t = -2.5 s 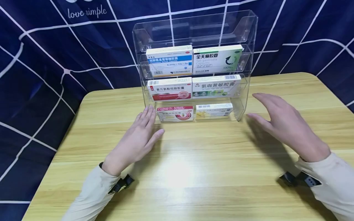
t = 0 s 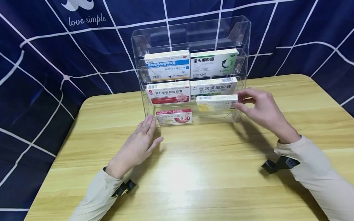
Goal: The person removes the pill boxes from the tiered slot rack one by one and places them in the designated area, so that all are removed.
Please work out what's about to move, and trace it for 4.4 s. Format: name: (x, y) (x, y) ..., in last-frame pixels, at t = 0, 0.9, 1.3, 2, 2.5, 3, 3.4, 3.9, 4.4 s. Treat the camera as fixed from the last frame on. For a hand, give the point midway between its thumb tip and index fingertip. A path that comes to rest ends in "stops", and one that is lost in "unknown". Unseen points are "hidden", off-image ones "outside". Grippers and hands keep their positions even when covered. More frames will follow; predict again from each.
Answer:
small white and yellow pill box: (217, 103) (214, 130) (211, 131) stops
right hand: (241, 102) (235, 122) (231, 125) (225, 132) (222, 136) (218, 130) (201, 113) (196, 115) (196, 113)

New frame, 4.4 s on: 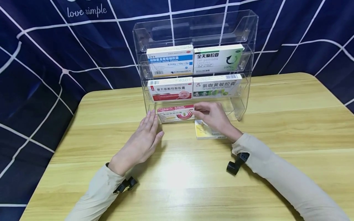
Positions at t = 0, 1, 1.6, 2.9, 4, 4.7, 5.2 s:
small white pill box with pink swirl: (176, 114) (180, 109) (180, 109) (180, 117) (178, 128) (178, 131) (177, 132)
right hand: (198, 110) (202, 106) (203, 106) (202, 112) (197, 120) (183, 137) (180, 138)

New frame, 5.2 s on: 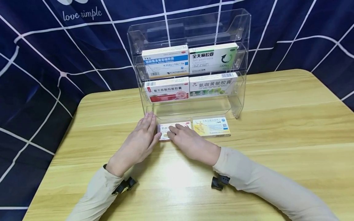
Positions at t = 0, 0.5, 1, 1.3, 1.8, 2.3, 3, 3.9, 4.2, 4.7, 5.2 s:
white pill box with green picture strip: (213, 85) (213, 85) (213, 85) (213, 85) (213, 85) (213, 85) (212, 85) (212, 86) (212, 82) (218, 74) (223, 68)
right hand: (178, 138) (180, 136) (181, 137) (180, 136) (181, 136) (185, 125) (231, 73) (235, 77) (237, 75) (244, 68) (253, 66)

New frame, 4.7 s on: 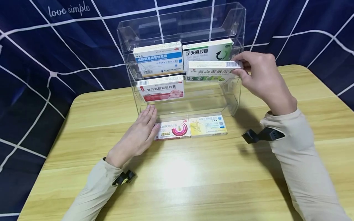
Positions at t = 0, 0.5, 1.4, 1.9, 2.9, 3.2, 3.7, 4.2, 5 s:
white pill box with green picture strip: (213, 71) (219, 65) (227, 75) (226, 98) (224, 125) (223, 133) (220, 145) stops
right hand: (240, 65) (248, 63) (260, 70) (256, 91) (250, 117) (248, 123) (243, 132) (241, 134) (240, 134)

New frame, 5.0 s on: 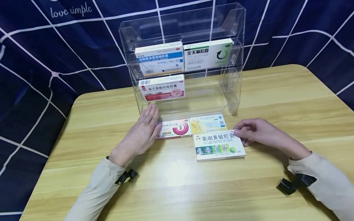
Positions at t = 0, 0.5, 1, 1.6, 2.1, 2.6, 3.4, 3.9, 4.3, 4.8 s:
white pill box with red band: (162, 88) (162, 88) (162, 88) (162, 88) (162, 88) (162, 88) (162, 86) (163, 81) (172, 80) (191, 94)
right hand: (240, 133) (224, 153) (223, 154) (221, 143) (199, 103) (188, 83) (187, 81) (190, 77) (200, 77) (219, 93)

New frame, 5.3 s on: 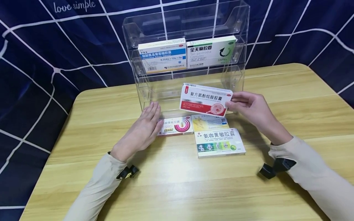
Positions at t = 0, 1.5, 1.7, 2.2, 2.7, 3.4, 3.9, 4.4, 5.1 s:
white pill box with red band: (206, 100) (182, 146) (178, 152) (173, 158) (172, 158) (173, 157) (174, 153) (175, 151) (175, 147)
right hand: (234, 101) (205, 135) (198, 136) (187, 153) (179, 163) (179, 161) (180, 158) (181, 156) (182, 153)

